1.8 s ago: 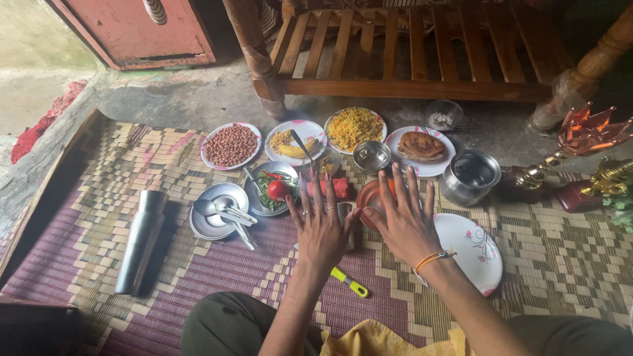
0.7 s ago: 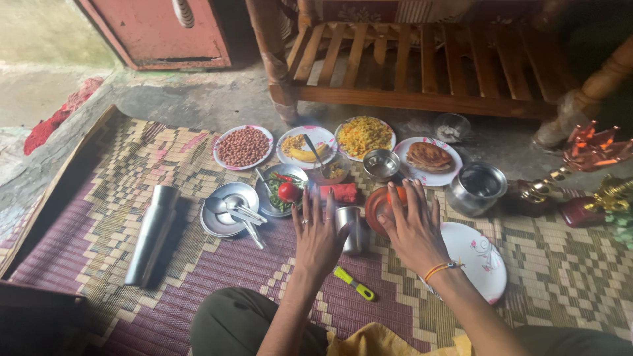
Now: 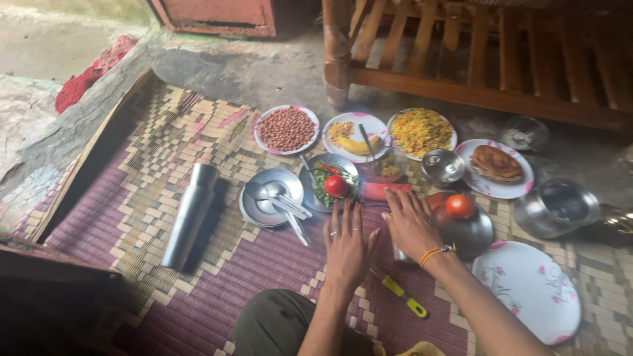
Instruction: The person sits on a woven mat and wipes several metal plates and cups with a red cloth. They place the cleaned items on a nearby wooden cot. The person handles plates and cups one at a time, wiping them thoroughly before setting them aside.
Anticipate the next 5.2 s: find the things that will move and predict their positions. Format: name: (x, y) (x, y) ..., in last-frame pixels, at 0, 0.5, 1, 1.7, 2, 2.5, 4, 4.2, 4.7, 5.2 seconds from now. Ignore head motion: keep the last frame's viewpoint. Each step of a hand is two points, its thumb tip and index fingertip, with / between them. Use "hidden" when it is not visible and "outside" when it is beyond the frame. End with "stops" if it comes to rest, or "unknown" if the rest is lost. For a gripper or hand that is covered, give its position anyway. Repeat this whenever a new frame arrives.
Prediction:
red cloth: (384, 192) (387, 193) (380, 189) (313, 192) (303, 197) (308, 197) (430, 227) (433, 229) (454, 214) (428, 235)
large steel spoon: hidden hidden hidden hidden hidden (279, 212) (423, 257) (436, 263) (440, 262) (437, 254)
left hand: (378, 232)/(354, 204) (363, 226)/(346, 204) (362, 226)/(348, 201) (263, 205)/(245, 202) (280, 202)/(247, 187) (280, 205)/(269, 193) (414, 260)/(407, 220) (428, 262)/(413, 214) (436, 253)/(414, 221) (430, 245)/(417, 243)
right hand: (385, 216)/(389, 189) (378, 208)/(373, 186) (385, 193)/(381, 183) (313, 191)/(313, 178) (307, 191)/(306, 180) (313, 190)/(312, 178) (428, 224)/(421, 204) (442, 221)/(436, 205) (485, 205)/(481, 195) (441, 226)/(429, 221)

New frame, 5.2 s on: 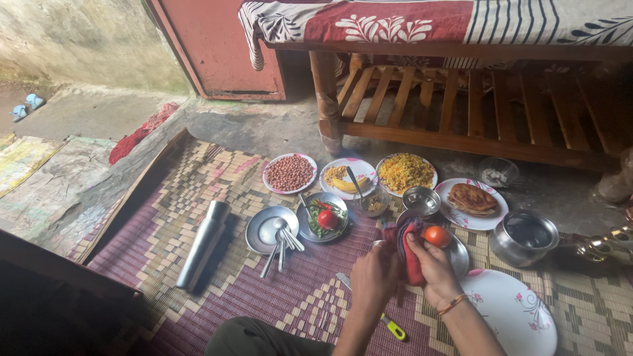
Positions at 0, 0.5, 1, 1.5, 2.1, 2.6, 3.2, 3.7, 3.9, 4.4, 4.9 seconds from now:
red cloth: (408, 249) (398, 275) (455, 321) (482, 315) (481, 264) (417, 218) (397, 204) (384, 240) (406, 249) (392, 237) (434, 258)
steel plate: (444, 256) (444, 256) (444, 256) (434, 253) (424, 244) (411, 220) (395, 231) (401, 229) (396, 238) (399, 228) (402, 240)
large steel spoon: (389, 247) (382, 242) (433, 255) (475, 265) stops
left hand: (398, 250)/(390, 250) (385, 221)/(381, 217) (418, 240)/(412, 249) (424, 266)/(414, 279) (414, 244)/(403, 246) (388, 209)/(376, 205) (362, 219)/(367, 211) (357, 209)/(364, 209) (358, 209)/(363, 212) (355, 224)/(399, 230) (359, 227)/(379, 223)
right hand: (413, 238)/(405, 235) (401, 262)/(388, 264) (462, 312)/(452, 310) (492, 302)/(495, 311) (477, 265)/(486, 266) (423, 209)/(431, 193) (401, 223)/(399, 193) (382, 288)/(377, 249) (423, 283)/(401, 257) (393, 278)/(388, 242) (446, 286)/(423, 257)

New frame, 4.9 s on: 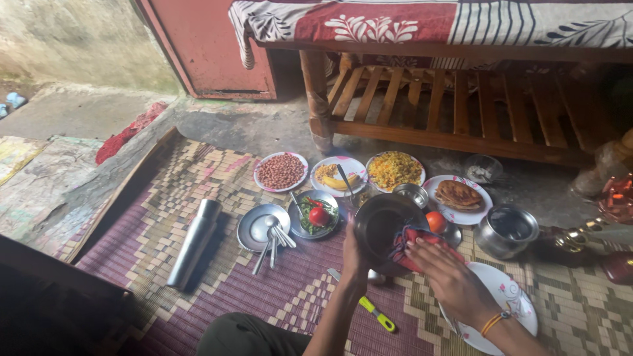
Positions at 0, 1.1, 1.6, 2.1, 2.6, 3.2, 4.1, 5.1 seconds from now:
red cloth: (419, 248) (418, 233) (416, 264) (405, 252) (424, 227) (399, 256) (449, 225) (427, 224)
steel plate: (389, 232) (394, 231) (392, 233) (404, 222) (390, 234) (401, 240) (414, 235) (407, 224)
left hand: (348, 220)/(367, 217) (355, 219)/(379, 211) (347, 208)/(369, 218) (359, 208)/(395, 200) (347, 208)/(375, 204) (355, 220)/(385, 222) (379, 228)/(392, 225) (371, 223)/(383, 215)
right hand: (431, 274)/(409, 247) (388, 252)/(405, 224) (423, 286)/(394, 261) (397, 278)/(387, 245) (427, 252)/(408, 220) (386, 300)/(374, 251) (435, 238)/(439, 231) (431, 232)/(432, 201)

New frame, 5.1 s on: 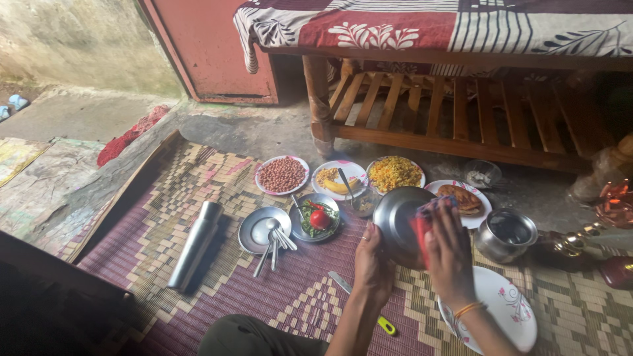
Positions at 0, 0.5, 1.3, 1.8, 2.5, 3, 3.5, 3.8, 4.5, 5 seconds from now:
red cloth: (427, 227) (426, 225) outside outside (419, 1) (468, 5) outside (389, 39) (400, 12) (397, 2)
steel plate: (408, 226) (410, 211) outside outside outside outside outside outside outside outside
left hand: (373, 225)/(384, 218) (376, 209)/(386, 204) (371, 1)/(382, 13) outside (383, 10)/outside (373, 18)/(364, 11) outside (339, 5)/outside (357, 22)/(343, 17) (361, 35)/(356, 10)
right hand: (432, 235)/(432, 205) (437, 224)/(440, 196) outside outside (426, 4)/outside (465, 12)/(464, 0) outside (389, 28)/(375, 25) (399, 17)/(397, 6) (398, 10)/outside

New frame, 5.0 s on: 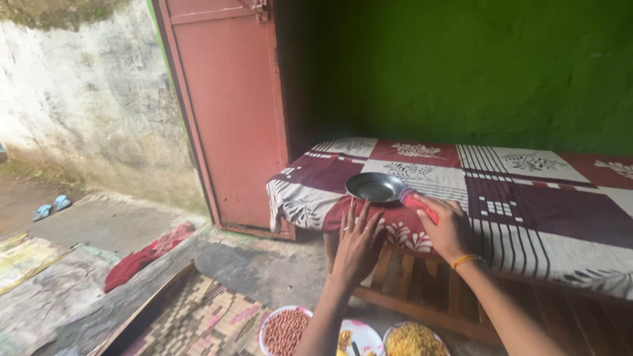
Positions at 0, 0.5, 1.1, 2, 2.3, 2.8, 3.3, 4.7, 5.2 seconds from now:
red cloth: (418, 206) (455, 296) outside outside outside outside outside outside outside
left hand: (384, 232)/(380, 210) (415, 324)/(412, 291) outside outside outside outside outside outside outside
right hand: (419, 213)/(416, 196) (458, 312)/(457, 289) outside outside outside outside outside outside outside

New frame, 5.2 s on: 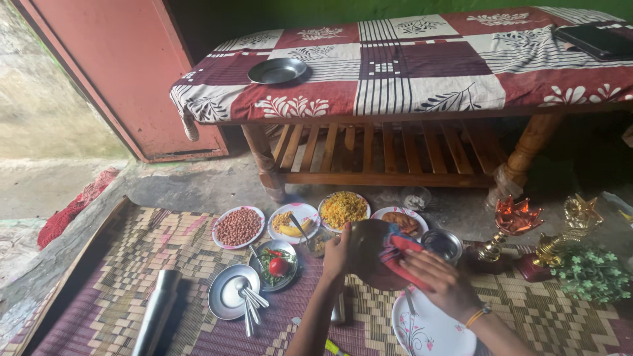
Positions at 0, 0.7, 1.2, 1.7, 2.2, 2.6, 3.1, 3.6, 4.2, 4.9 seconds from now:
red cloth: (405, 257) (388, 264) (373, 250) (394, 247) (382, 240) (382, 227) (367, 265) (380, 248) (411, 208) (350, 205)
steel plate: (382, 254) (376, 249) (381, 249) (369, 255) (382, 250) (365, 248) (364, 245) (358, 239) (366, 227) (372, 222)
left hand: (347, 226)/(359, 245) (339, 233)/(361, 228) (342, 237)/(374, 236) (329, 239)/(353, 245) (343, 235)/(361, 229) (327, 235)/(351, 233) (326, 240)/(349, 238) (325, 228)/(349, 229) (335, 221)/(345, 224) (341, 221)/(356, 214)
right hand: (418, 281)/(405, 263) (398, 283)/(383, 267) (369, 288)/(366, 256) (401, 279)/(397, 254) (369, 276)/(368, 243) (375, 258)/(383, 227) (362, 304)/(364, 267) (404, 262)/(383, 248) (410, 215)/(411, 206) (355, 221)/(348, 197)

